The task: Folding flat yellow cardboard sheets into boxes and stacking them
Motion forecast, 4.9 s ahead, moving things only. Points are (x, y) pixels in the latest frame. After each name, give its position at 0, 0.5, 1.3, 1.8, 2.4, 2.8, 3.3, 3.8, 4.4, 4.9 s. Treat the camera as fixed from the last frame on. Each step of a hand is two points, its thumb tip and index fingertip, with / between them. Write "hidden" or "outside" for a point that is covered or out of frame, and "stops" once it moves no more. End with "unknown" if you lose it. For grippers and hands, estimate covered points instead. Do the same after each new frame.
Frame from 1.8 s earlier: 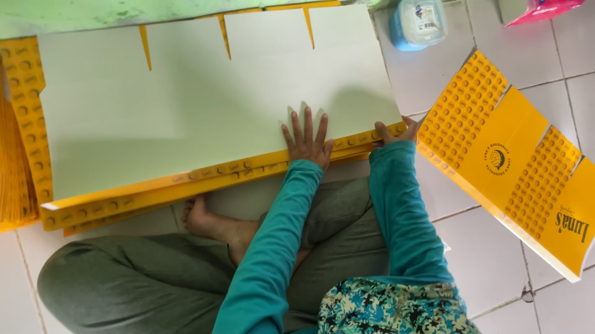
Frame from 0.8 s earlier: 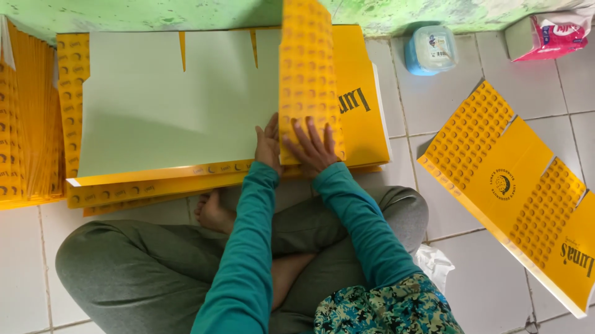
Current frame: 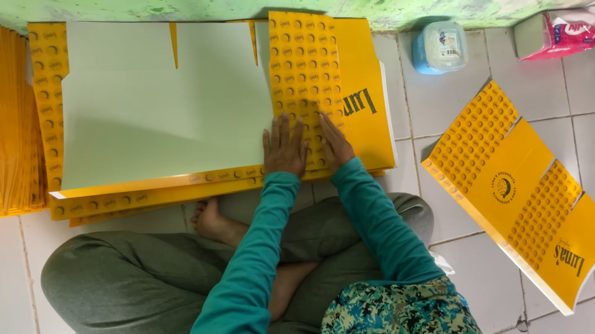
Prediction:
yellow cardboard box sheet: (205, 104) (205, 105) (208, 109) (205, 100) (206, 103) (194, 107) (192, 110) (246, 101) (248, 94) (241, 98)
left hand: (306, 141)/(299, 119) (308, 144)/(301, 119) (309, 143)/(301, 119) (276, 165)/(274, 141) (167, 178)/(147, 152) (147, 176)/(91, 156) (77, 173)/(42, 182) (208, 162)/(183, 151) (244, 175)/(222, 144) (245, 169)/(224, 146)
right hand: (321, 139)/(319, 117) (307, 92)/(322, 64) (317, 175)/(333, 145) (300, 175)/(316, 145) (271, 184)/(271, 157) (211, 199)/(198, 177) (213, 201)/(198, 180) (218, 203)/(207, 179) (220, 191)/(218, 166) (231, 195)/(221, 180)

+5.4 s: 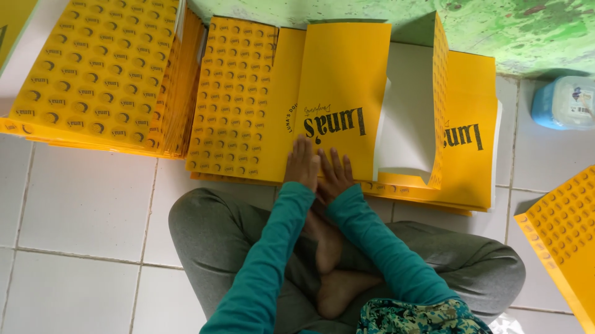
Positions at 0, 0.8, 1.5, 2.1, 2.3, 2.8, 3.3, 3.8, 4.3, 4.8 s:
left hand: (317, 156)/(308, 137) (333, 85)/(309, 65) (329, 136)/(328, 112) (339, 143)/(336, 119) (366, 156)/(356, 128) (371, 159)/(366, 130) (369, 183)/(368, 174) (369, 180)/(365, 174) (372, 180)/(367, 171) (368, 174)/(368, 165)
right hand: (307, 188)/(305, 166) (306, 185)/(306, 163) (324, 195)/(324, 186) (369, 171)/(370, 149) (370, 171)/(372, 149) (372, 168)/(373, 145) (379, 184)/(376, 171) (379, 183)/(373, 174) (375, 179)/(373, 171) (371, 178)/(370, 167)

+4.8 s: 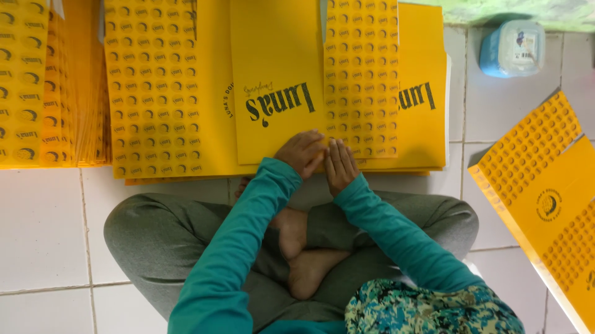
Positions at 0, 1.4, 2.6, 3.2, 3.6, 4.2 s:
left hand: (324, 156)/(323, 146) (347, 143)/(345, 117) (265, 135)/(247, 110) (298, 136)/(274, 112) (293, 144)/(272, 117) (260, 147)/(244, 127)
right hand: (327, 160)/(325, 149) (353, 148)/(349, 140) (338, 141)/(342, 115) (324, 153)/(343, 116) (326, 152)/(341, 120) (358, 141)/(366, 123)

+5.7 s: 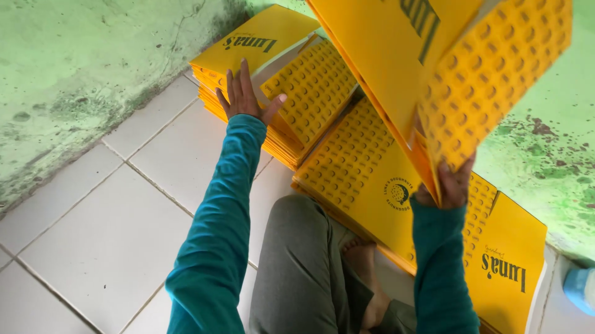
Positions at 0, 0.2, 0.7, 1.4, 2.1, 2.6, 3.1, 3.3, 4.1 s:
yellow cardboard box sheet: (437, 74) (393, 54) (273, 65) (271, 67) (276, 65) (280, 69) (277, 65) (275, 63) (279, 57)
left hand: (286, 98)/(245, 66) (281, 114)/(246, 85) (273, 126)/(243, 102) (267, 121)/(250, 99) (267, 124)/(251, 101) (269, 125)/(253, 102) (269, 116)/(250, 93) (270, 111)/(241, 92) (275, 101)/(232, 93)
right hand: (430, 162)/(465, 138) (400, 129)/(432, 107) (300, 126)/(331, 118) (300, 135)/(314, 114) (304, 133)/(319, 114) (312, 120)/(324, 106) (316, 116)/(340, 108) (314, 115)/(340, 107) (311, 109)/(340, 104)

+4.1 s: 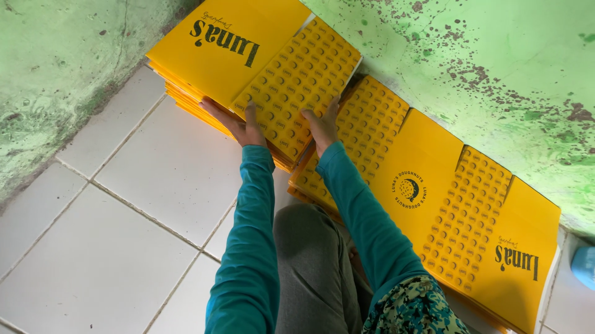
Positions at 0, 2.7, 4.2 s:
yellow cardboard box sheet: (258, 65) (284, 82) (284, 82)
yellow cardboard box sheet: (430, 198) (590, 218) (433, 199)
left hand: (258, 104)/(202, 98) (460, 273)/(483, 277) (355, 217)/(351, 211)

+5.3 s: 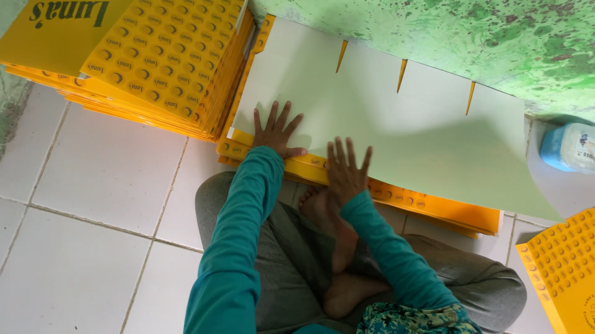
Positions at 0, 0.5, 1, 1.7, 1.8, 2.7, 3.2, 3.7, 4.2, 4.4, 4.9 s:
left hand: (308, 152)/(302, 116) (306, 149)/(288, 114) (296, 142)/(268, 114) (294, 140)/(264, 110) (294, 140)/(264, 110) (386, 173)/(385, 147) (392, 174)/(388, 149) (393, 178)/(387, 149) (302, 143)/(282, 116) (285, 133)/(252, 110) (353, 164)/(339, 138)
right hand: (329, 163)/(328, 143) (302, 160)/(306, 135) (302, 161)/(307, 137) (374, 178)/(378, 155) (392, 182)/(395, 160) (428, 187)/(432, 164) (403, 179)/(414, 158) (436, 196)/(440, 175) (477, 198)/(486, 179) (480, 201)/(490, 183) (447, 191)/(464, 173)

